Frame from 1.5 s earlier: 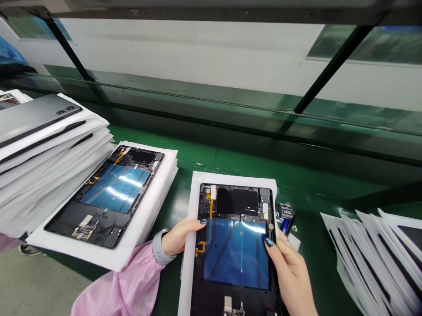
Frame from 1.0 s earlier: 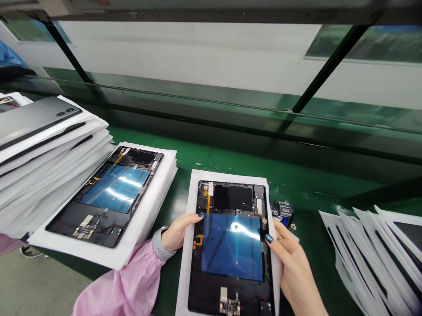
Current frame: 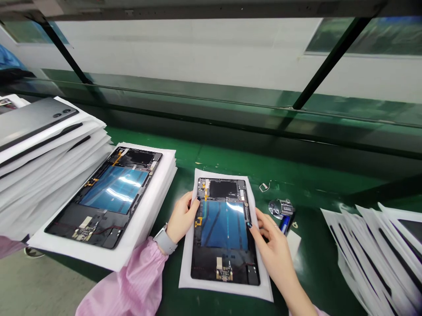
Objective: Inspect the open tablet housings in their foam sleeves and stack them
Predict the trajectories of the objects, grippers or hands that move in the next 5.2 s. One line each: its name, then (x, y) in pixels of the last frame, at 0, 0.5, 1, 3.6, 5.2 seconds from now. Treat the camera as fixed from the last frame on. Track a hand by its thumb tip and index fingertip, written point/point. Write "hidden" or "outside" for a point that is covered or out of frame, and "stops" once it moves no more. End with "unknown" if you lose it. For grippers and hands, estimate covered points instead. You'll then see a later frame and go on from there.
tablet housing with white foam sleeve: (224, 228) (224, 225) (224, 225) (223, 198) (223, 198)
tablet housing with white foam sleeve: (413, 230) (413, 230) (413, 230) outside hidden
left hand: (199, 199)/(205, 200) (198, 200)/(198, 185) (197, 202)/(197, 186) unknown
right hand: (252, 223)/(250, 208) (253, 222)/(248, 209) (266, 221)/(265, 206) outside unknown

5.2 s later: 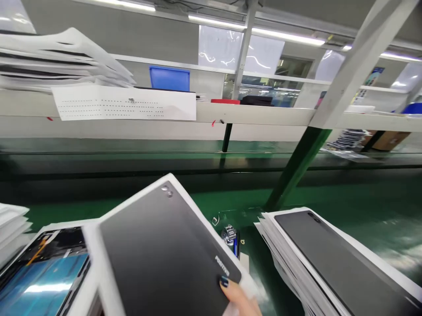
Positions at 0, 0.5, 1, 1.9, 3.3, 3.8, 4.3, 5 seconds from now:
tablet housing with white foam sleeve: hidden (182, 264) (186, 271) (191, 277) (199, 251) (195, 287) (186, 284) (187, 303)

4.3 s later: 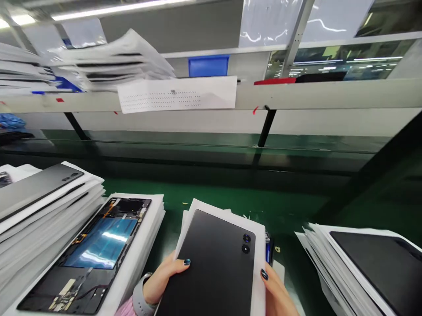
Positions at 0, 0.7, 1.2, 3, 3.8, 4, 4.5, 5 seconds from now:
tablet housing with white foam sleeve: (212, 272) (212, 290) (212, 294) (236, 243) (202, 258) stops
left hand: (190, 262)/(199, 253) (193, 275)/(203, 261) (195, 275)/(205, 263) (184, 240)/(201, 245) (181, 236)/(198, 238) (182, 236)/(198, 240) stops
right hand: (261, 265)/(247, 257) (253, 277)/(244, 262) (259, 252)/(248, 253) unknown

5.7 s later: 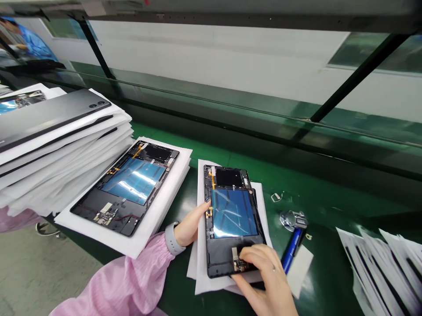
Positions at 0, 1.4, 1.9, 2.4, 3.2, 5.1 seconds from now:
tablet housing with white foam sleeve: (233, 219) (240, 243) (249, 247) (249, 247) (250, 247) (267, 260)
left hand: (215, 201)/(223, 209) (218, 204)/(233, 215) (220, 211)/(229, 215) (224, 222)/(224, 223) (222, 229)/(231, 218) (217, 238)/(220, 235)
right hand: (239, 268)/(241, 260) (283, 237)/(267, 223) (283, 243)/(277, 227) stops

